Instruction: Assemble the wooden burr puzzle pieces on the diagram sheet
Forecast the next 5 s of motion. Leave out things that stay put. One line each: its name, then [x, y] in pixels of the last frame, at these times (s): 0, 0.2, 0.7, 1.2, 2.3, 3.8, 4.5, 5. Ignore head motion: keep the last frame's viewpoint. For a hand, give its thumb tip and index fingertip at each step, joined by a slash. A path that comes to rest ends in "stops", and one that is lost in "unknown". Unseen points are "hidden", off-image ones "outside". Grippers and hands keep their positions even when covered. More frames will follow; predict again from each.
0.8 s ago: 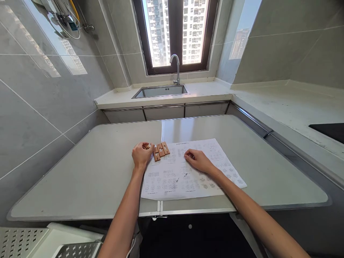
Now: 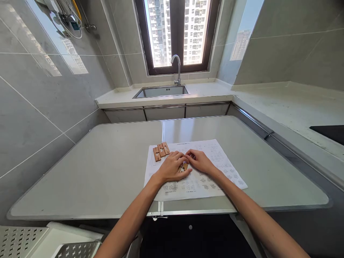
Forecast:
light notched wooden block: [184, 166] [184, 170] [187, 168] [187, 171] [189, 162] [187, 153] [186, 157] [185, 158]
light notched wooden block: hidden [173, 169] [176, 169] [178, 167] [180, 161] [179, 153] hidden hidden
light notched wooden block: hidden [178, 169] [182, 168] [184, 162] stops
left hand: [190, 169]/[189, 165] [176, 152]/[178, 156] [178, 155]/[180, 161] [182, 158]/[182, 158] [190, 171]/[185, 151] [188, 166]/[182, 152] [188, 165]/[184, 150] [186, 163]/[182, 147]
right hand: [186, 156]/[186, 159] [185, 156]/[185, 158] [183, 177]/[177, 156] [183, 159]/[182, 155] [186, 156]/[187, 153] [189, 149]/[187, 150] [186, 153]/[182, 155] [186, 154]/[183, 155]

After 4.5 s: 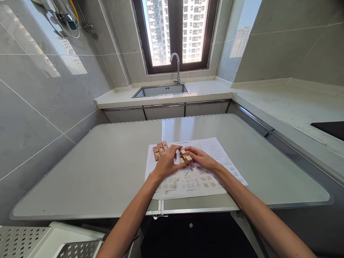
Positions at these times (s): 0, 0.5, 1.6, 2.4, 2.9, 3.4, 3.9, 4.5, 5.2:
light notched wooden block: [186, 156] [185, 156] [192, 144] [186, 152] [181, 151] [180, 153] [181, 151] [183, 152] [185, 153]
left hand: [188, 163]/[184, 149] [186, 162]/[182, 146] [185, 151]/[185, 153] [187, 156]/[186, 147] [186, 156]/[182, 143] [186, 155]/[182, 143] [187, 156]/[183, 144] [183, 149]/[184, 145] [185, 152]/[188, 149]
right hand: [186, 152]/[182, 153] [186, 153]/[183, 153] [192, 143]/[192, 137] [189, 147]/[192, 149] [189, 150]/[185, 146] [187, 152]/[185, 148] [187, 151]/[186, 148] [187, 150]/[185, 149] [187, 151]/[185, 157]

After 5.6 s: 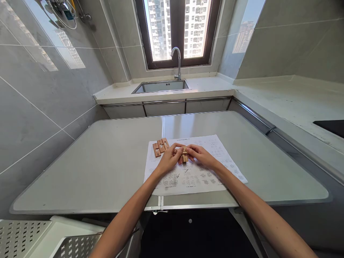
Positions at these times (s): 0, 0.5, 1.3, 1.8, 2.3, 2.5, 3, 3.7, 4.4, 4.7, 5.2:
light notched wooden block: [185, 151] [184, 151] [181, 146] [174, 143] [176, 142] [179, 143] [182, 149] [184, 155] [181, 147] [181, 147] [183, 150]
light notched wooden block: [184, 148] [184, 149] [179, 144] [173, 145] [175, 141] [178, 143] [183, 147] [187, 157] [181, 147] [183, 148] [184, 148]
light notched wooden block: [185, 158] [185, 158] [185, 158] [183, 157] [179, 148] [181, 149] [183, 155] [187, 159] [183, 150] stops
left hand: [185, 149]/[187, 148] [184, 148]/[187, 148] [189, 154]/[182, 142] [183, 148]/[175, 140] [185, 150]/[176, 138] [187, 154]/[180, 139] [190, 161]/[187, 144] [191, 171]/[192, 152] [188, 156]/[185, 145] [189, 157]/[186, 144] [190, 159]/[188, 142]
right hand: [186, 149]/[185, 155] [186, 148]/[186, 154] [188, 144]/[187, 148] [182, 164]/[183, 158] [187, 150]/[186, 150] [189, 148]/[188, 146] [189, 150]/[188, 148] [189, 157]/[187, 154] [187, 148]/[187, 154] [187, 148]/[188, 156] [188, 148]/[189, 156]

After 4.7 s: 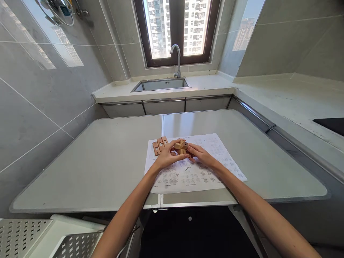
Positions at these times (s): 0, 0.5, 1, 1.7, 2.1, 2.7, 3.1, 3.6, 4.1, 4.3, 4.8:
light notched wooden block: [181, 145] [183, 148] [206, 133] [213, 135] stops
light notched wooden block: [182, 146] [184, 147] [205, 134] [213, 136] stops
light notched wooden block: [183, 150] [185, 149] [206, 136] [214, 137] stops
left hand: [188, 156]/[186, 142] [190, 157]/[187, 140] [184, 149]/[183, 146] [184, 151]/[184, 150] [184, 151]/[185, 151] [185, 151]/[185, 152] [185, 152]/[185, 152] [184, 151]/[185, 151] [184, 151]/[185, 152] [184, 151]/[185, 152] [177, 148]/[179, 149]
right hand: [187, 147]/[188, 154] [187, 146]/[189, 154] [206, 131]/[207, 139] [201, 135]/[204, 139] [191, 143]/[192, 147] [186, 152]/[186, 156] stops

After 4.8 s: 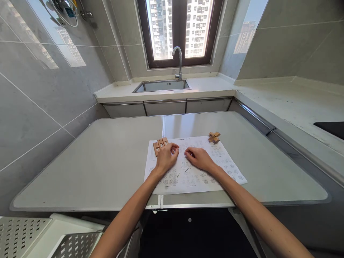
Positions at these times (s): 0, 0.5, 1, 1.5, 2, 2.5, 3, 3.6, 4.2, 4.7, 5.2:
brown slotted wooden slat: [156, 149] [156, 147] [159, 146] [167, 147] [175, 147] [177, 147] [180, 143] [182, 146] [182, 147] stops
brown slotted wooden slat: [161, 144] [161, 143] [165, 144] [171, 148] [179, 153] stops
brown slotted wooden slat: [166, 141] [167, 143] [170, 144] [183, 149] [184, 152] [189, 147] [188, 141] [187, 142] [186, 144] stops
left hand: [178, 149]/[179, 150] [176, 151]/[166, 142] [177, 152]/[172, 142] [185, 157]/[187, 147] [175, 151]/[172, 149] [174, 147]/[174, 149] [178, 142]/[179, 149] [179, 144]/[179, 151] [179, 145]/[178, 153] stops
right hand: [187, 153]/[186, 157] [187, 153]/[186, 157] [187, 153]/[186, 157] [187, 152]/[187, 157] [181, 159]/[184, 147] [184, 152]/[189, 144] [187, 148]/[190, 137] [189, 151]/[186, 136] [189, 153]/[185, 138] [189, 155]/[184, 139] [189, 156]/[184, 140]

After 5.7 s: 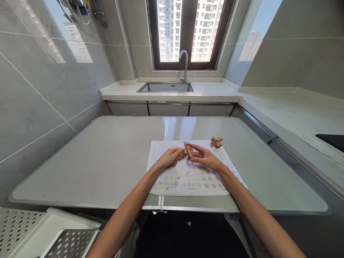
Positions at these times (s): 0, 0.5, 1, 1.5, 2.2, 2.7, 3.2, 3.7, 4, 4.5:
brown slotted wooden slat: [187, 150] [189, 151] [189, 152] [189, 152] [178, 143] [177, 143] [177, 142] [178, 143] [178, 144] [181, 145]
brown slotted wooden slat: [182, 156] hidden hidden hidden [182, 154] [182, 155] [184, 156] [197, 148] [195, 145] [194, 145]
brown slotted wooden slat: [188, 149] [187, 151] [186, 151] [186, 151] [178, 143] [178, 142] [177, 141] [179, 142] [178, 141] [181, 144]
left hand: [185, 149]/[181, 158] [186, 150]/[180, 159] [186, 150]/[181, 159] [186, 150]/[180, 159] [177, 141]/[178, 148] [176, 142]/[177, 148] [176, 142]/[178, 146] [177, 143]/[180, 146] [179, 145]/[181, 146] [181, 148]/[184, 148]
right hand: [191, 161]/[185, 144] [190, 161]/[185, 145] [190, 162]/[185, 145] [190, 162]/[184, 145] [186, 159]/[185, 147] [186, 158]/[185, 154] [185, 158]/[189, 157] [197, 143]/[195, 147] [196, 144]/[193, 144] [195, 146]/[189, 142]

